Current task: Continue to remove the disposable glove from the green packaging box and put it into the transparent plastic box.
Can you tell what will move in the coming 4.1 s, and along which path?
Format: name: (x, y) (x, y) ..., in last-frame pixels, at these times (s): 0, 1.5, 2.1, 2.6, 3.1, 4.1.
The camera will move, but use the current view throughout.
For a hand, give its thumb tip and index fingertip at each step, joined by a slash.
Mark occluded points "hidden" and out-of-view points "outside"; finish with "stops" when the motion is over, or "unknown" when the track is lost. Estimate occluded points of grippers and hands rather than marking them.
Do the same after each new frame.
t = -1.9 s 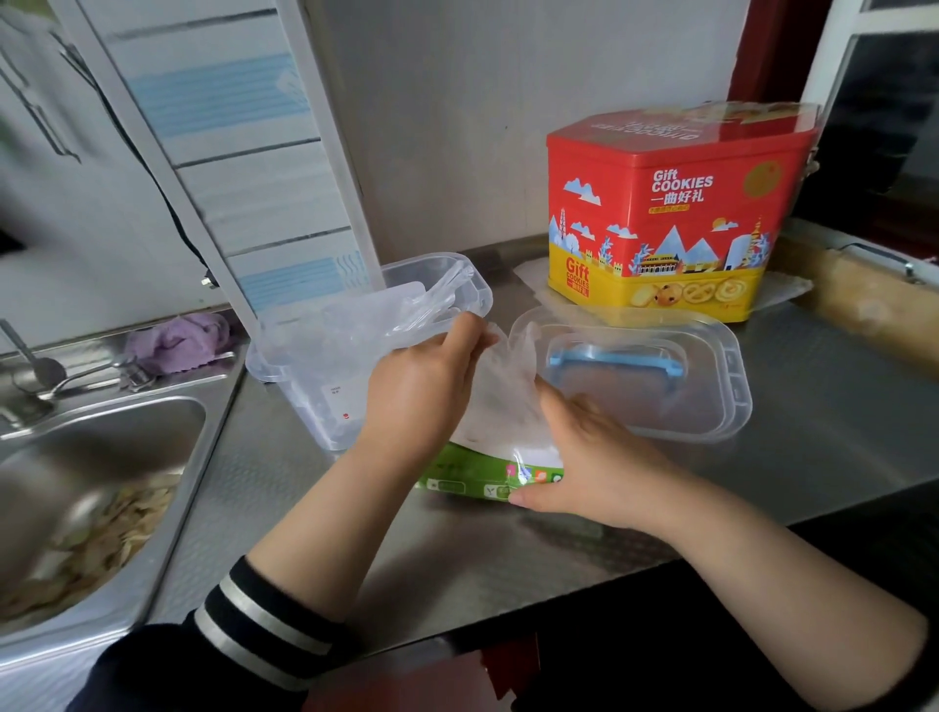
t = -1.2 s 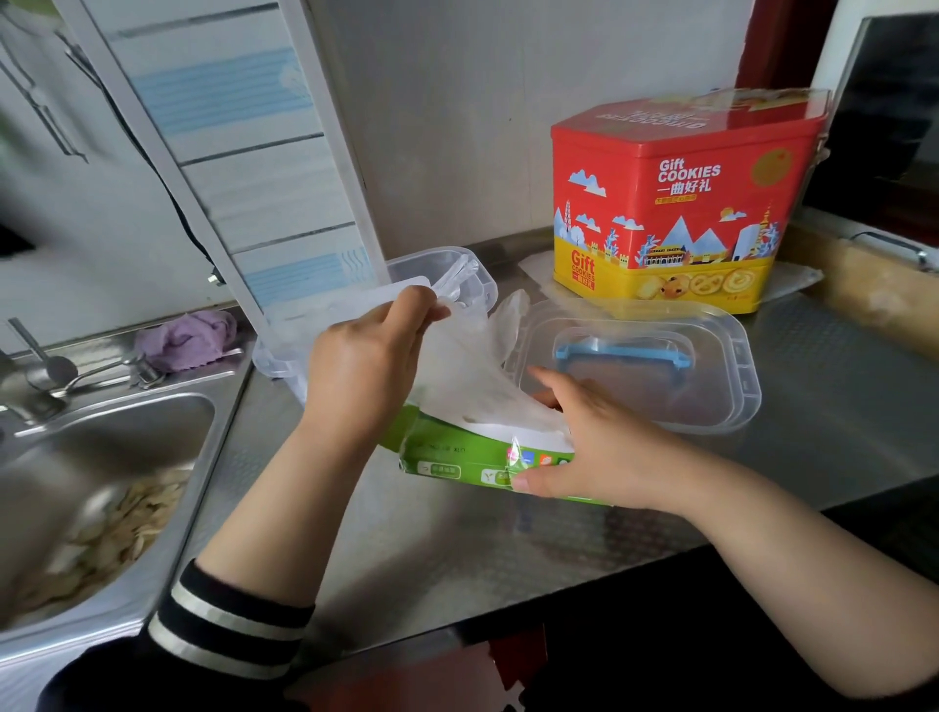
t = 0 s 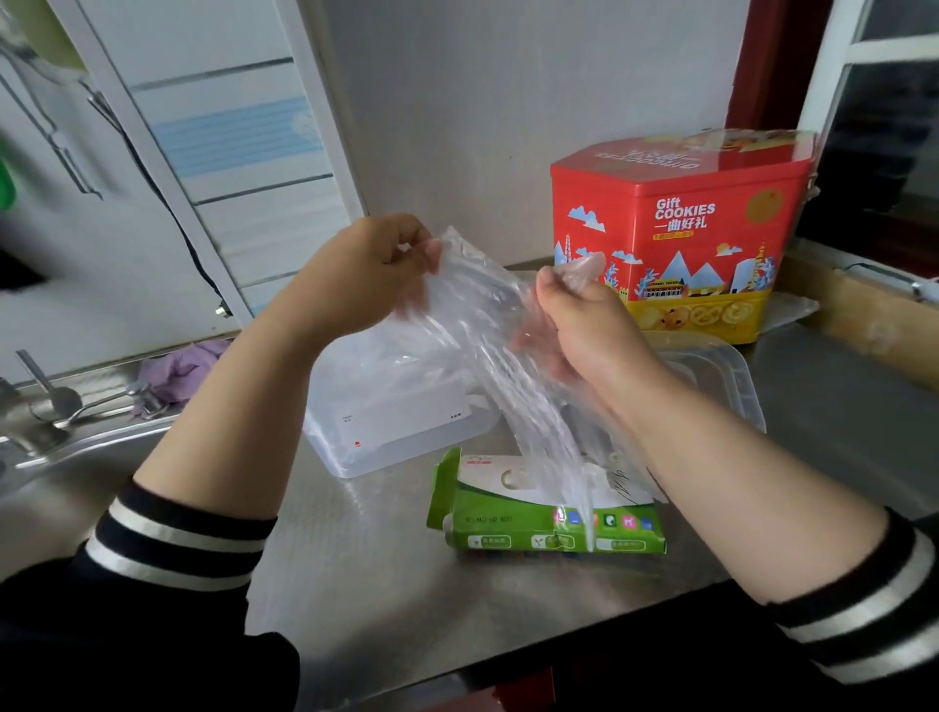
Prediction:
clear disposable glove: (506, 345) (422, 380) hidden hidden hidden hidden
clear disposable glove: hidden hidden hidden (515, 478) (521, 472) (520, 396)
left hand: (436, 237)/(430, 269) (432, 390)/(425, 350) (550, 459)/(527, 416) (547, 532)/(541, 464) (544, 534)/(535, 465) (421, 300)/(497, 357)
right hand: (544, 265)/(528, 307) (508, 446)/(521, 423) (544, 479)/(533, 475) (522, 472)/(529, 476) (521, 476)/(535, 467) (563, 349)/(544, 327)

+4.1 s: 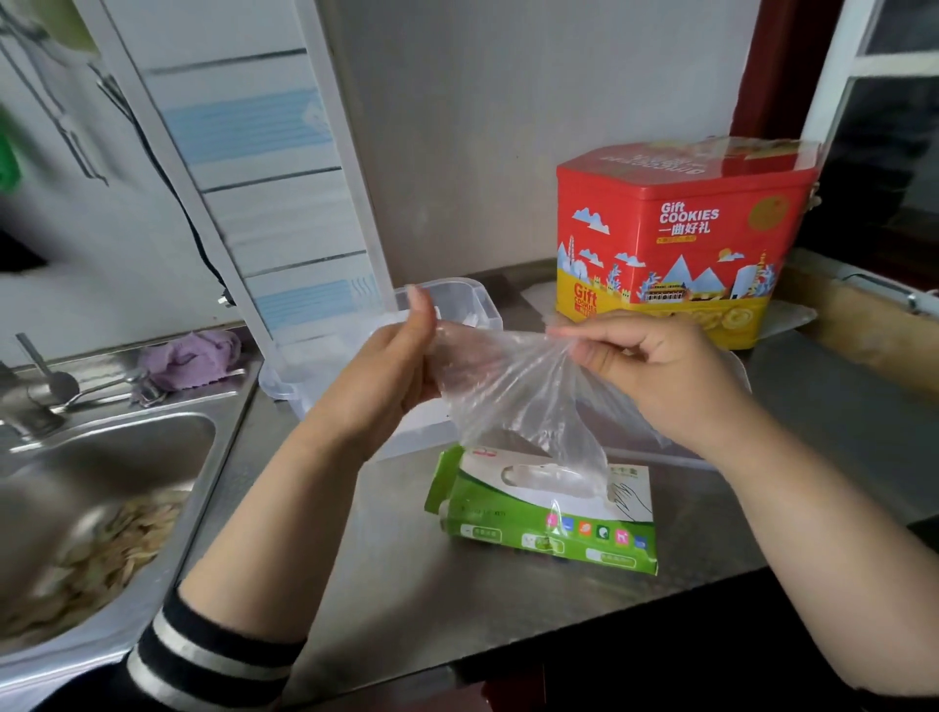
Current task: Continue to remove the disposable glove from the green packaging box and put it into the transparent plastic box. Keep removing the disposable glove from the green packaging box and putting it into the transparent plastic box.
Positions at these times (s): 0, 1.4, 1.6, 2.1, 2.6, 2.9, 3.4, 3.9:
green glove packaging box: (546, 509) (543, 512) (545, 510) (559, 521) (555, 517) (557, 518) (556, 510) (562, 523)
clear disposable glove: (525, 389) (400, 355) (388, 351) stops
clear disposable glove: hidden hidden hidden hidden (546, 479) (524, 475) (540, 457) (514, 390)
left hand: (430, 291)/(502, 351) (372, 381)/(344, 357) (421, 277)/(419, 274) (538, 526)/(534, 457) (535, 529)/(535, 463) (542, 523)/(544, 456) (544, 517)/(532, 467) (549, 527)/(541, 478)
right hand: (568, 345)/(550, 322) (513, 474)/(514, 465) (521, 477)/(525, 476) (516, 479)/(526, 486) (499, 370)/(506, 385) (526, 471)/(543, 476) (538, 408)/(540, 421) (536, 324)/(530, 335)

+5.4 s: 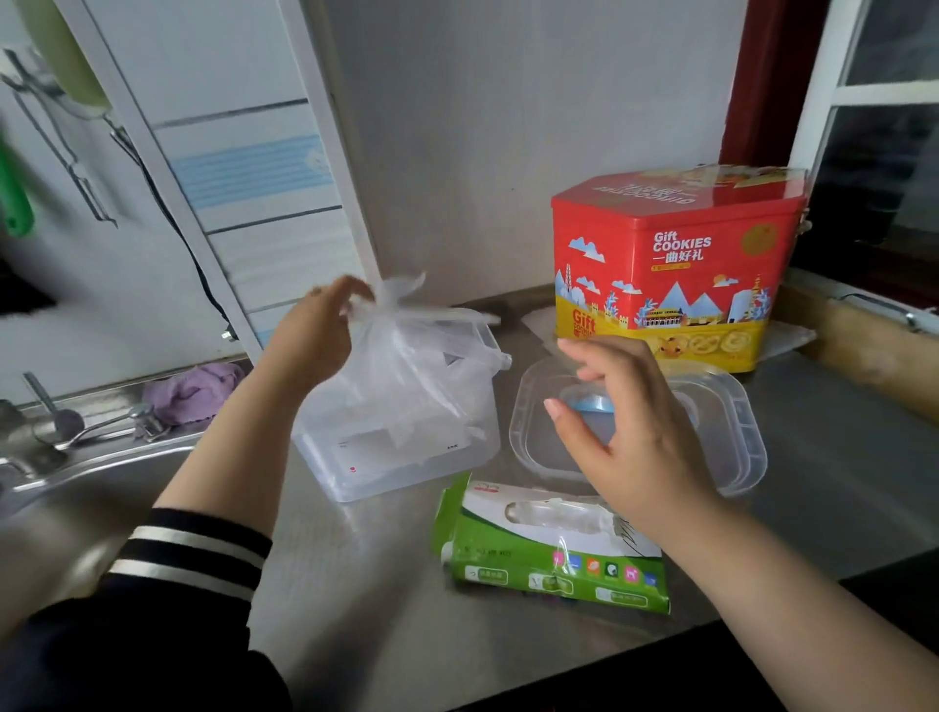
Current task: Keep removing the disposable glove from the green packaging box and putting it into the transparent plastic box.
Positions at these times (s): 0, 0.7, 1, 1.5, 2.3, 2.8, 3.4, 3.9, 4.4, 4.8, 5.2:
green glove packaging box: (552, 545) (553, 548) (553, 551) (561, 556) (552, 549) (548, 547) (555, 536) (555, 536) (530, 532) stops
clear disposable glove: (408, 352) (398, 374) (421, 392) (411, 383) hidden hidden hidden hidden hidden hidden hidden
clear disposable glove: hidden hidden hidden hidden (530, 499) (512, 503) (529, 464) (544, 370) (561, 311) (467, 336) (397, 317)
left hand: (331, 319)/(369, 287) (346, 393)/(343, 353) (420, 396)/(408, 398) (542, 539)/(527, 455) (530, 564)/(537, 497) (528, 562)/(531, 501) (523, 560)/(510, 510) (528, 559)/(534, 484) (399, 364)/(452, 398) (462, 289)/(482, 299) (317, 315)/(319, 241)
right hand: (554, 398)/(565, 338) (511, 507)/(520, 495) (512, 512)/(518, 505) (527, 518)/(519, 518) (532, 467)/(535, 480) (506, 495)/(518, 502) (551, 420)/(539, 402) (590, 359)/(562, 381) (594, 328)/(565, 357) (530, 365)/(520, 324) (415, 439)/(422, 368)

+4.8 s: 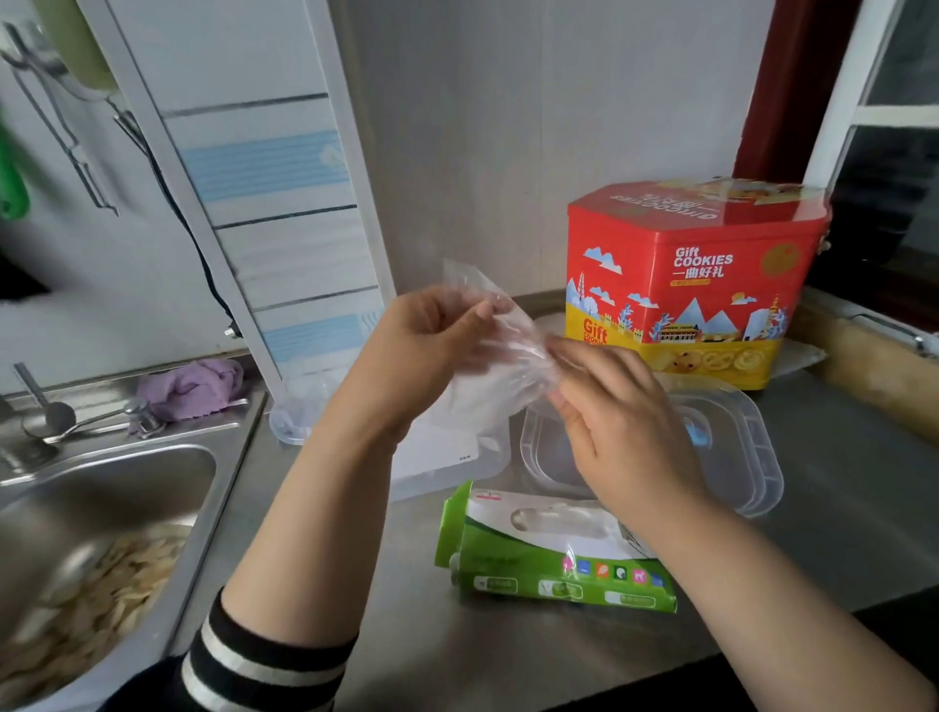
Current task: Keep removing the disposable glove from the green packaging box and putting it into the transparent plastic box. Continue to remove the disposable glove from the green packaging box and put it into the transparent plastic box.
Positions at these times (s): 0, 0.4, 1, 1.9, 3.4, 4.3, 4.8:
clear disposable glove: (491, 352) (412, 324) (390, 385) (388, 380) (388, 380) (388, 380) hidden
clear disposable glove: hidden hidden hidden hidden (522, 498) (512, 382) (492, 314)
left hand: (490, 304)/(511, 316) (330, 320)/(335, 243) (355, 401)/(361, 400) (524, 535)/(522, 471) (518, 574)/(516, 501) (448, 415)/(488, 394) (433, 272)/(422, 245)
right hand: (555, 384)/(544, 340) (431, 454)/(438, 379) (404, 400)/(415, 413) (504, 532)/(506, 513) (525, 469)/(528, 473) (560, 363)/(558, 345) (541, 384)/(575, 313)

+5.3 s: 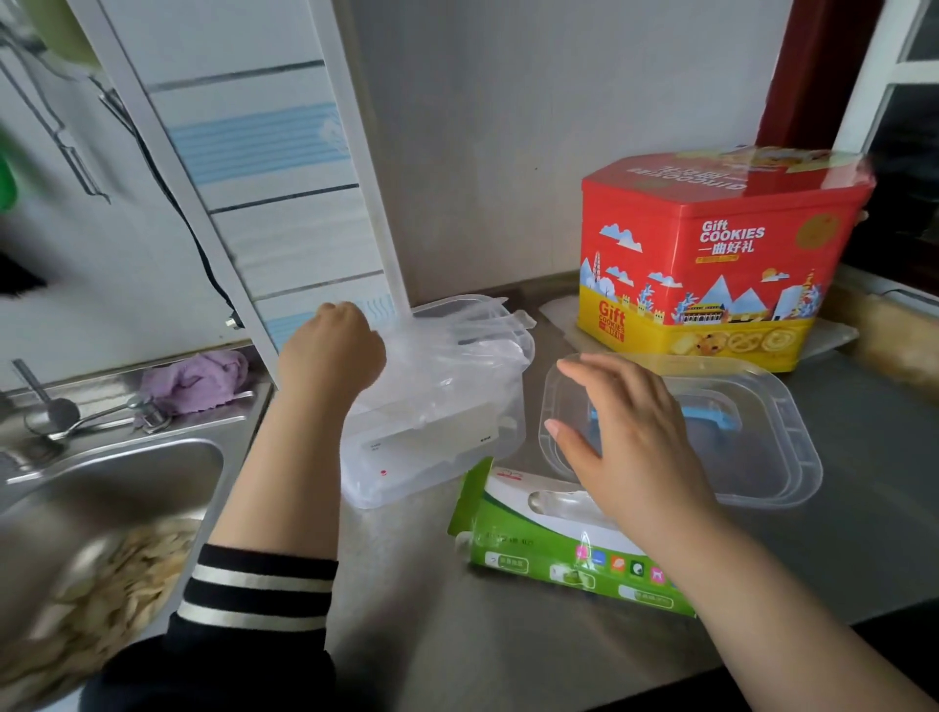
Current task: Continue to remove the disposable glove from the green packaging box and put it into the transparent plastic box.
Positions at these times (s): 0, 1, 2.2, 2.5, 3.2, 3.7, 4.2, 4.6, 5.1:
green glove packaging box: (569, 543) (573, 548) (581, 557) (567, 556) (589, 559) (596, 562) (604, 566) (602, 570) (559, 578)
clear disposable glove: (440, 360) (478, 380) (478, 380) (478, 380) (478, 380) (478, 380) hidden hidden hidden
clear disposable glove: hidden hidden hidden hidden (557, 510) (555, 511) (573, 459) (525, 486) (546, 487)
left hand: (361, 331)/(350, 330) (451, 415)/(459, 399) (449, 390)/(461, 354) (527, 409)/(527, 383) (592, 570)/(560, 491) (591, 572)/(562, 495) (586, 572)/(569, 489) (585, 572)/(580, 479) (519, 413)/(536, 474)
right hand: (552, 425)/(564, 366) (551, 527)/(553, 508) (539, 522)/(547, 522) (540, 511)/(556, 516) (564, 487)/(564, 494) (558, 512)/(569, 509) (614, 458)/(602, 458) (547, 462)/(552, 469) (525, 537)/(558, 437)

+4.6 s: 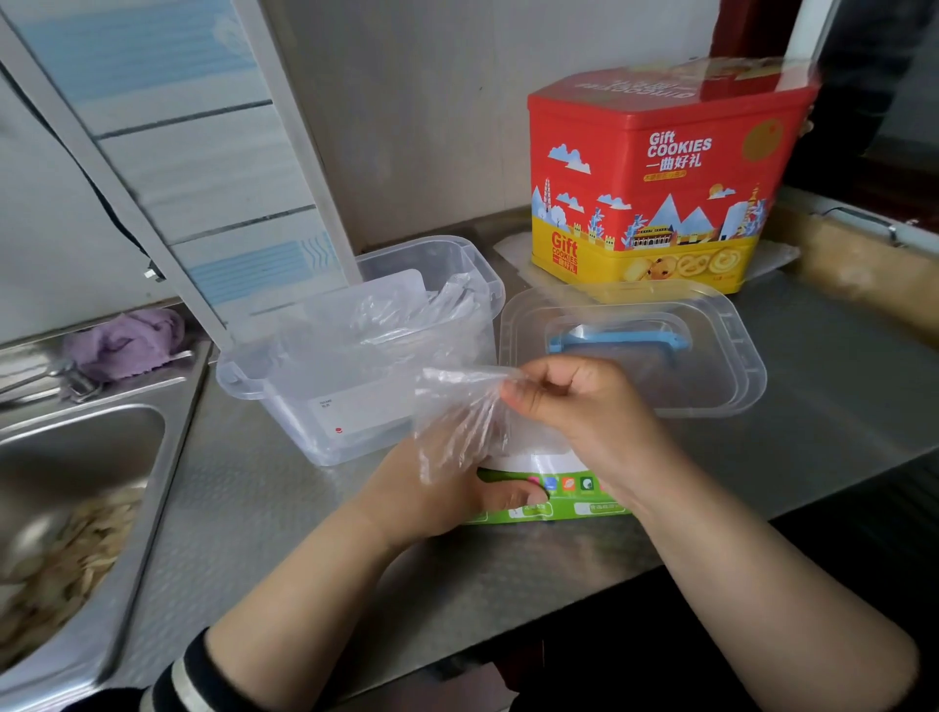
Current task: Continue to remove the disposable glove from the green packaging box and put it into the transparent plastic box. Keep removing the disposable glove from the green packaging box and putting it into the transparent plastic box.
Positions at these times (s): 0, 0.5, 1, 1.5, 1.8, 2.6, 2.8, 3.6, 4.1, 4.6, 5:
green glove packaging box: (547, 484) (501, 493) (503, 484) (508, 476) (508, 475) (511, 472) (509, 474) (558, 506) (560, 503) (538, 493) (553, 501)
clear disposable glove: (472, 414) (490, 411) (492, 398) (409, 301) (413, 143) (379, 332) (403, 326) stops
clear disposable glove: hidden hidden hidden hidden hidden hidden hidden (502, 455) (503, 453) (513, 451) (538, 440)
left hand: (535, 491)/(527, 403) (454, 333)/(481, 400) (447, 324)/(476, 339) (258, 163)/(313, 137) (225, 148)/(268, 102) (334, 354)/(321, 301) (383, 253)/(363, 248) (558, 509)/(525, 413) (557, 503)/(515, 420) stops
right hand: (492, 386)/(497, 393) (470, 460)/(505, 364) (506, 488)/(543, 347) (507, 495)/(530, 371) (504, 497)/(537, 357) (504, 494)/(528, 360) (500, 473)/(509, 395) (513, 457)/(516, 467) (515, 455)/(506, 454) (525, 431)/(520, 439) (521, 429)/(533, 389)

